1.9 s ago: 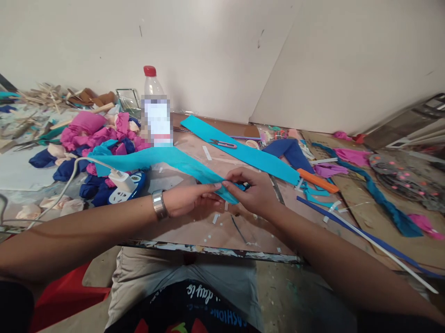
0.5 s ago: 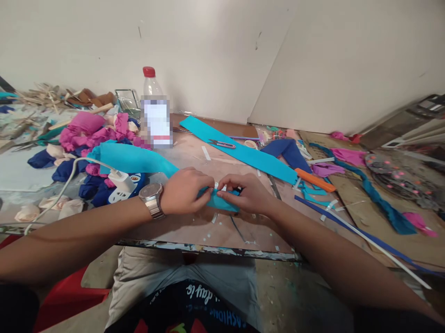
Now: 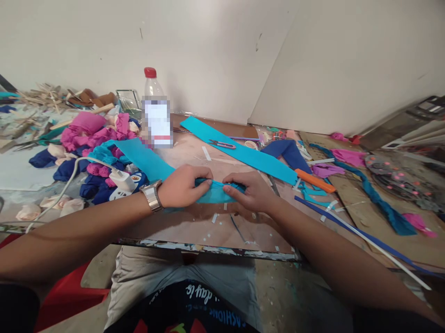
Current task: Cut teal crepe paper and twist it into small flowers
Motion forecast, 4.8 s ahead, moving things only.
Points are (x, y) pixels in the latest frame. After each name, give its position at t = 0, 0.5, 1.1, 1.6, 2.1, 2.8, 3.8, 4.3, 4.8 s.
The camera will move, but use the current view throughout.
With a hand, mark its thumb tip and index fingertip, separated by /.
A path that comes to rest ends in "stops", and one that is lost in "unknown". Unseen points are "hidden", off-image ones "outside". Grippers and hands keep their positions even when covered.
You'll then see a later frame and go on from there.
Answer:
teal crepe paper strip: (162, 171) (162, 173) (159, 170) (160, 172) (208, 190) (203, 178) (161, 175) stops
left hand: (210, 182)/(209, 189) (208, 189)/(213, 191) (199, 175)/(210, 166) (215, 201)/(214, 191) (208, 206)/(211, 185) (192, 165)/(205, 161) (215, 193)/(206, 198) (218, 191)/(200, 198) (217, 188)/(216, 196)
right hand: (223, 188)/(222, 189) (222, 190)/(222, 193) (228, 183)/(230, 188) (226, 186)/(230, 191) (237, 172)/(238, 179) (236, 170)/(238, 177) (219, 192)/(222, 194) (219, 188)/(220, 190) (220, 186)/(219, 188)

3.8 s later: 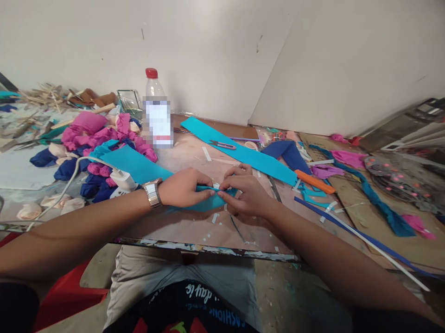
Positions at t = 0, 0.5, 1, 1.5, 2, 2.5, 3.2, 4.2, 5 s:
left hand: (215, 193)/(206, 198) (218, 192)/(201, 198) (217, 188)/(216, 196) (218, 186)/(210, 194) (215, 186)/(214, 191) (217, 187)/(215, 189) (221, 190)/(217, 192) (219, 190)/(217, 192) (217, 192)/(203, 198)

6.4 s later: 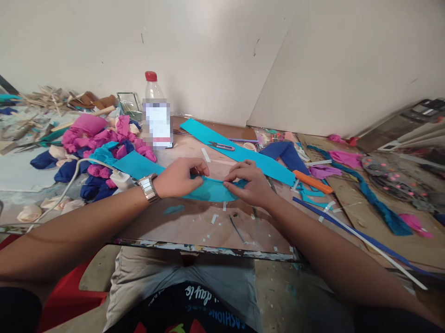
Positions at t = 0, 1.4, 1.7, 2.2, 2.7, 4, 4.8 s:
left hand: (198, 179)/(207, 178) (199, 172)/(207, 168) (199, 174)/(209, 168) (201, 182)/(211, 177) (202, 182)/(211, 178) (202, 172)/(205, 171) (201, 177)/(208, 172)

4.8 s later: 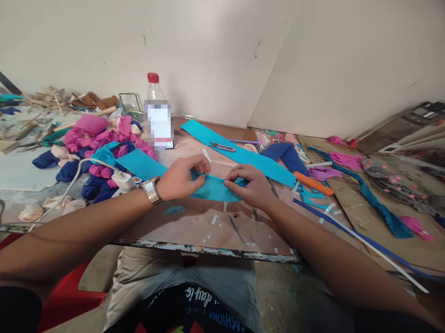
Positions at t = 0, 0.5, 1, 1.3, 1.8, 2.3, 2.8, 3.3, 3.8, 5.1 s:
teal crepe paper strip: (158, 170) (162, 173) stops
left hand: (202, 178)/(209, 173) (213, 191)/(214, 186) (214, 195)/(209, 199) (214, 195)/(200, 201) (210, 192)/(209, 200) (218, 189)/(209, 198) (215, 188)/(215, 192) (217, 190)/(213, 192) (217, 191)/(212, 191) (209, 188)/(211, 191)
right hand: (224, 181)/(226, 184) (222, 185)/(224, 188) (219, 193)/(219, 195) (218, 193)/(219, 195) (219, 192)/(217, 193) (219, 190)/(217, 193) (219, 187)/(218, 188) (220, 188)/(218, 190) stops

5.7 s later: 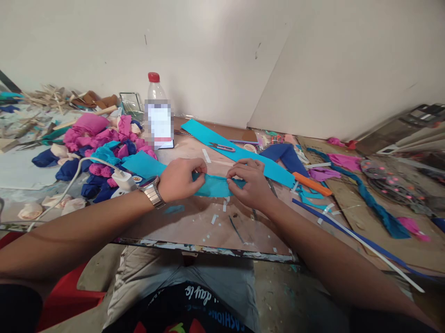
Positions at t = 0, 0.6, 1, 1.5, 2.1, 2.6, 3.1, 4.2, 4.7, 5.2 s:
teal crepe paper strip: (157, 169) (164, 172) stops
left hand: (201, 176)/(204, 175) (213, 187)/(211, 190) (213, 192)/(208, 196) (212, 187)/(210, 191) (214, 192)/(205, 198) (208, 191)/(210, 197) (215, 187)/(209, 195) (215, 188)/(213, 193) stops
right hand: (229, 179)/(229, 181) (221, 187)/(222, 190) stops

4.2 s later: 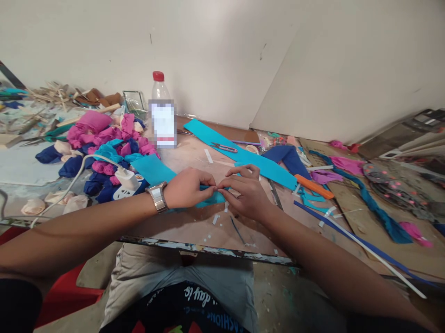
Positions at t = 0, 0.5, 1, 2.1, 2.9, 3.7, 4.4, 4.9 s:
left hand: (217, 188)/(215, 194) (218, 189)/(215, 190) (217, 189)/(215, 191) (214, 188)/(214, 191) (215, 192)/(207, 197) (215, 191)/(211, 194) (216, 189)/(211, 193) (209, 186)/(203, 193)
right hand: (220, 187)/(219, 190) (223, 187)/(222, 190) (223, 188)/(222, 191) (223, 187)/(224, 189) (222, 187)/(222, 191) (223, 187)/(221, 192) (222, 189)/(221, 191) (228, 187)/(230, 191)

